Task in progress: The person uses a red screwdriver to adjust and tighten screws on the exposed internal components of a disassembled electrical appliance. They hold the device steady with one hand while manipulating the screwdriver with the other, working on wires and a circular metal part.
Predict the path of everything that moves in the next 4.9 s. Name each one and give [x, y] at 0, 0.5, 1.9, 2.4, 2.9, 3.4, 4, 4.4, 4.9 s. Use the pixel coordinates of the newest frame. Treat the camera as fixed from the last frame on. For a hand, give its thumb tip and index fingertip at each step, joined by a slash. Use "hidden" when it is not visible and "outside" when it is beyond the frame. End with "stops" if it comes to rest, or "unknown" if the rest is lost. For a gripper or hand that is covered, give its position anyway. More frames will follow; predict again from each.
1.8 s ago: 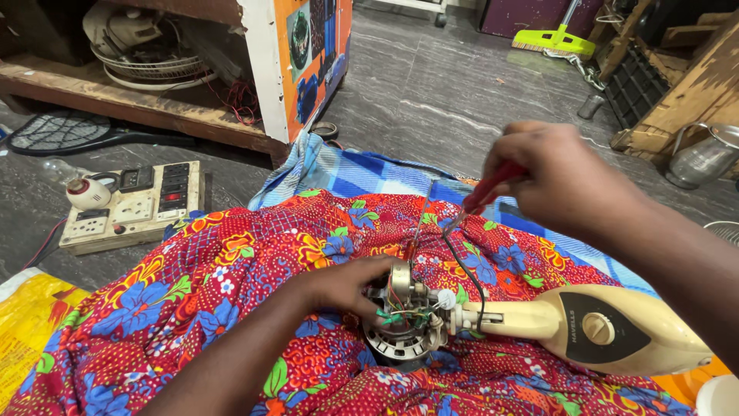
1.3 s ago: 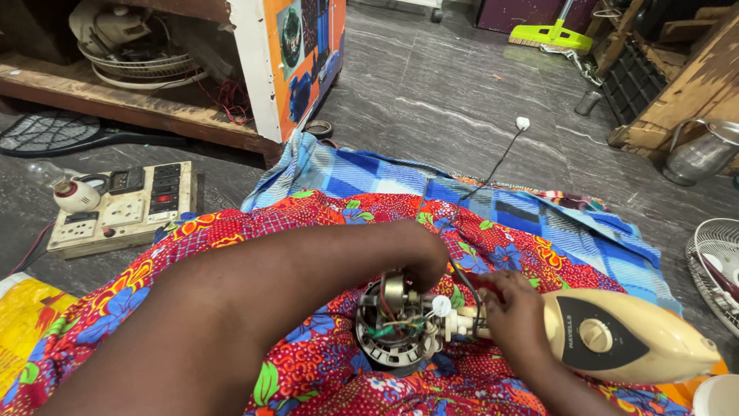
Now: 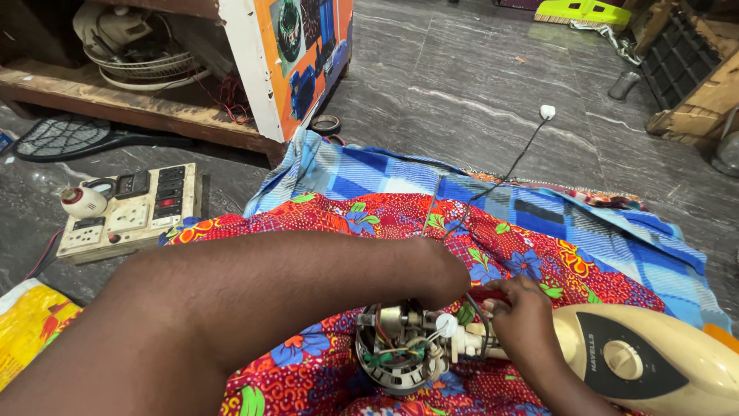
short red-handled screwdriver: [484, 295] [487, 298] [486, 291] [526, 265] [470, 293] [476, 282] stops
cream fan body with exposed motor: [563, 342] [564, 345] [571, 336] [542, 340] [563, 338] [552, 346] [544, 348] [546, 345] [551, 341]
left hand: [424, 302]/[432, 297] [423, 313]/[427, 303] [428, 301]/[429, 300] [429, 279]/[432, 281] [418, 273]/[433, 285] [411, 274]/[429, 287] [411, 278]/[428, 292] [412, 277]/[428, 293] [415, 271]/[431, 285]
right hand: [487, 303]/[490, 286] [488, 309]/[491, 291] [492, 292]/[498, 283] [542, 241]/[562, 231] [470, 295]/[483, 279] [436, 320]/[432, 305] [426, 320]/[427, 310] [424, 322]/[422, 311] [429, 311]/[429, 304]

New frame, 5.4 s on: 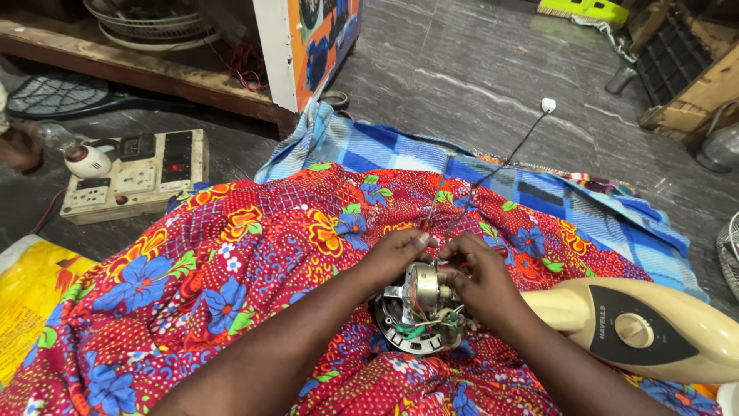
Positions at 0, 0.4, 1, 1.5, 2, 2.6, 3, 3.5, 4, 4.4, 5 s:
left hand: [426, 238]/[436, 246] [430, 249]/[437, 258] [434, 257]/[437, 267] [434, 258]/[438, 265] [437, 260]/[438, 273] [434, 258]/[431, 267] [437, 259]/[431, 268] [438, 259]/[435, 261] [436, 264]/[436, 264] stops
right hand: [445, 275]/[446, 260] [442, 273]/[445, 267] [446, 279]/[440, 268] [448, 278]/[450, 270] [449, 281]/[452, 271] [448, 278]/[454, 272] [449, 281]/[452, 273] [456, 283]/[453, 270] [452, 286]/[456, 278] [452, 289]/[452, 285] [448, 286]/[450, 274]

